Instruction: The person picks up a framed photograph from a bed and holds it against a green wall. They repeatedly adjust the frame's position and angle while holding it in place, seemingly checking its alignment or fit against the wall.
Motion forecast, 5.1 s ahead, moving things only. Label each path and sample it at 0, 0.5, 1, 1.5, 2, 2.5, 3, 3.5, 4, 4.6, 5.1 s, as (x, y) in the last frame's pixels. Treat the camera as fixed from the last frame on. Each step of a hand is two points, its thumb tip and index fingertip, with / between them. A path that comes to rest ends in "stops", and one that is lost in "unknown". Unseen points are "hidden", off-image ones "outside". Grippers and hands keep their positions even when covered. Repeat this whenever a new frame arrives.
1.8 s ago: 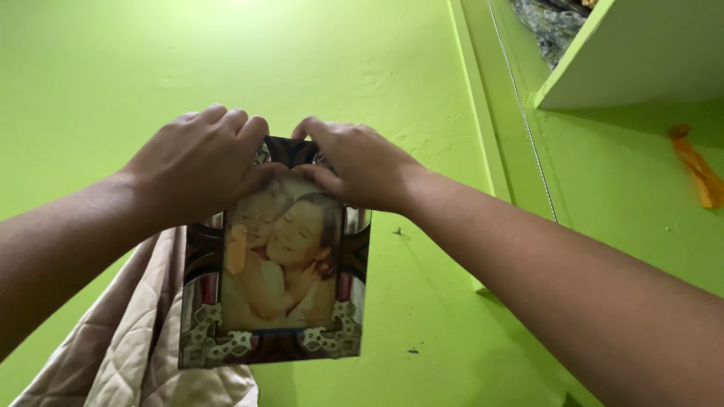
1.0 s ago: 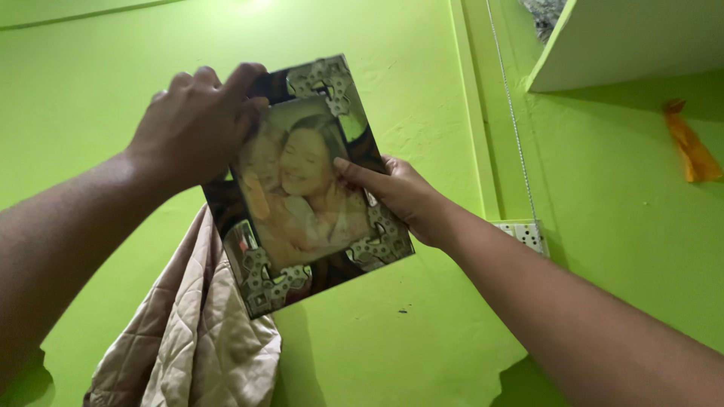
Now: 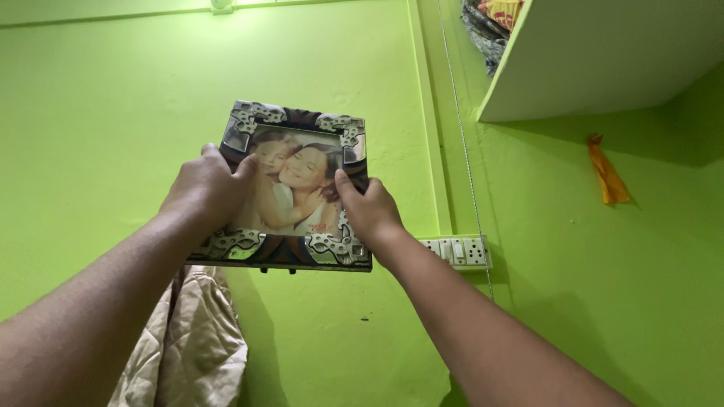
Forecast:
ornate black and silver photo frame: (290, 181) (316, 203) (334, 218) (342, 224) (341, 213) (352, 210) (356, 214) (361, 217) (368, 222) (377, 227) (371, 224)
left hand: (251, 162)/(215, 167) (281, 186)/(257, 211) (299, 203)/(283, 237) (308, 211)/(289, 244) (305, 202)/(288, 229) (315, 198)/(289, 226) (321, 202)/(294, 226) (326, 206)/(300, 227) (334, 215)/(313, 243) (346, 217)/(331, 252) (342, 213)/(322, 247)
right hand: (336, 174)/(350, 191) (360, 188)/(395, 174) (379, 199)/(389, 199) (389, 203)/(398, 204) (388, 192)/(392, 202) (399, 196)/(404, 203) (404, 205)/(403, 212) (407, 206)/(405, 214) (411, 206)/(418, 213) (414, 203)/(423, 206) (410, 204)/(416, 211)

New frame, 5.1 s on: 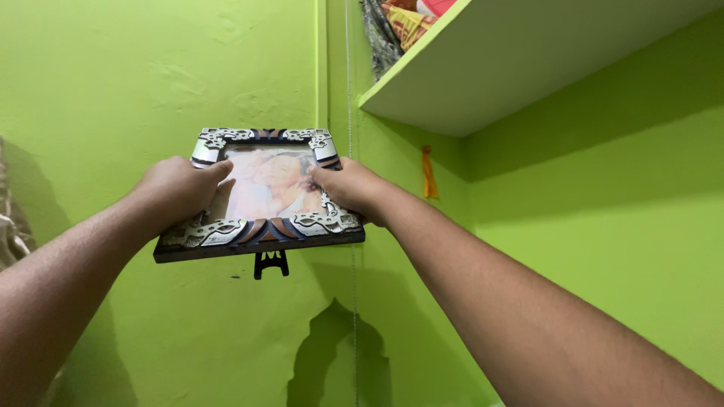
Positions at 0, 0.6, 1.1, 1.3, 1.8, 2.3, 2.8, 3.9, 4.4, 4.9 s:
ornate black and silver photo frame: (264, 184) (256, 181) (268, 185) (282, 195) (284, 205) (251, 194) (234, 195) (232, 224) (238, 219) (241, 216)
left hand: (231, 168)/(198, 202) (221, 164)/(182, 192) (236, 168)/(203, 193) (251, 177)/(218, 200) (253, 192)/(225, 215) (218, 181)/(187, 201) (200, 183)/(178, 208) (200, 215)/(178, 237) (205, 205)/(174, 221) (210, 204)/(184, 222)
right hand: (310, 171)/(312, 179) (305, 175)/(308, 183) (313, 180)/(310, 192) (324, 192)/(322, 203) (325, 199)/(327, 206) (293, 188)/(293, 201) (276, 187)/(276, 199) (271, 215)/(280, 236) (281, 215)/(284, 232) (284, 216)/(289, 227)

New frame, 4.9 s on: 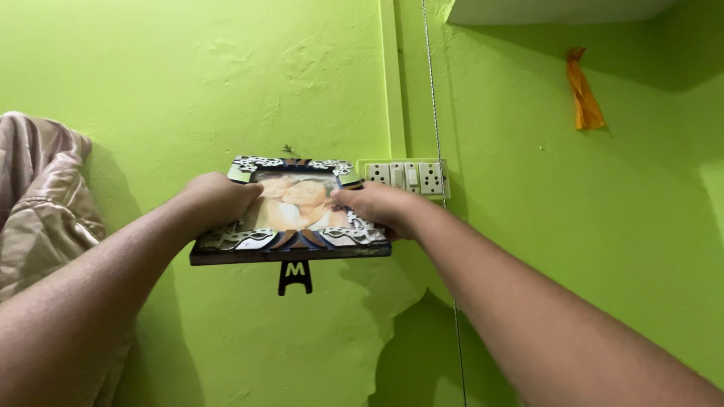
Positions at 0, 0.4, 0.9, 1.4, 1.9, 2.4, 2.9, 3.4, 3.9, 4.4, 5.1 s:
ornate black and silver photo frame: (292, 202) (286, 189) (283, 184) (262, 176) (253, 171) (253, 169) (256, 166) (251, 168) (244, 177) (242, 181) (287, 211)
left hand: (259, 192)/(238, 215) (252, 178)/(223, 196) (252, 175)/(228, 192) (232, 168)/(214, 186) (225, 163)/(206, 180) (223, 162)/(204, 182) (224, 158)/(203, 177) (218, 158)/(194, 173) (210, 166)/(183, 184) (209, 172)/(187, 191) (261, 203)/(244, 224)
right hand: (336, 196)/(350, 211) (330, 185)/(340, 209) (325, 175)/(332, 198) (300, 169)/(307, 194) (289, 162)/(296, 188) (289, 161)/(293, 191) (293, 158)/(298, 185) (293, 161)/(300, 188) (278, 172)/(295, 200) (282, 175)/(287, 197) (320, 202)/(329, 218)

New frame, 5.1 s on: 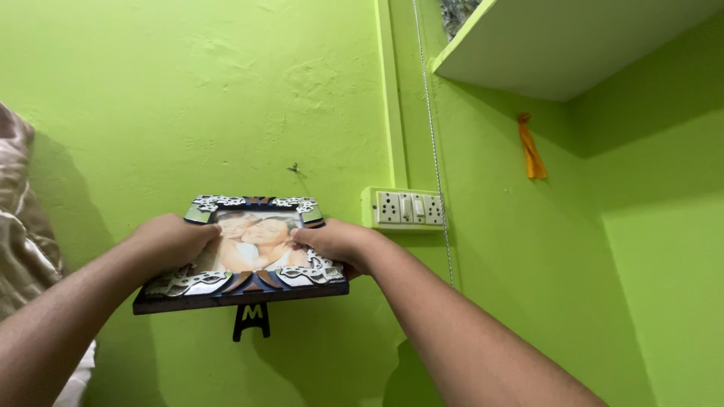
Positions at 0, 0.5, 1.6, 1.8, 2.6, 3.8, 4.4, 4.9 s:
ornate black and silver photo frame: (251, 243) (271, 238) (265, 245) (261, 245) (248, 225) (236, 241) outside outside
left hand: (217, 232)/(192, 255) (240, 229)/(216, 254) (229, 235)/(206, 258) (225, 235)/(200, 260) (215, 215)/(190, 197) (224, 211)/(191, 196) (220, 395)/(214, 380) outside
right hand: (295, 234)/(301, 252) (313, 230)/(323, 254) (309, 238)/(309, 255) (303, 237)/(304, 251) (291, 219)/(301, 234) (251, 240)/(290, 226) (242, 348)/(186, 377) (346, 399)/outside

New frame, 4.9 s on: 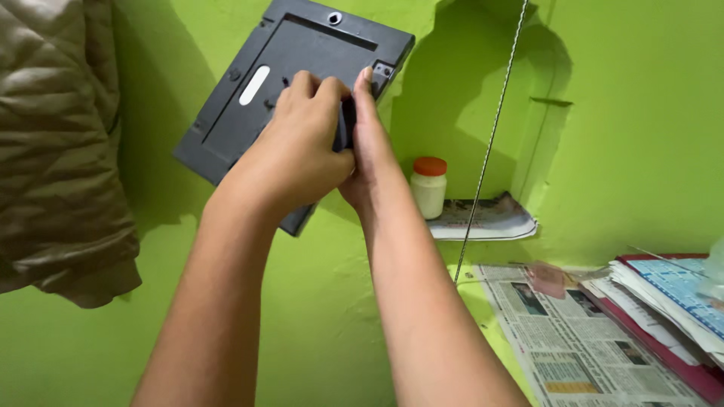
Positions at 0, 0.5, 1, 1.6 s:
ornate black and silver photo frame: (294, 111) (246, 192) (265, 178) (295, 149)
left hand: (334, 153)/(339, 106) (248, 138)/(244, 124) (305, 99)/(255, 59) (343, 77)/(299, 52)
right hand: (371, 67)/(315, 83) (309, 129)/(290, 140) (334, 115)/(307, 122) (361, 91)/(335, 102)

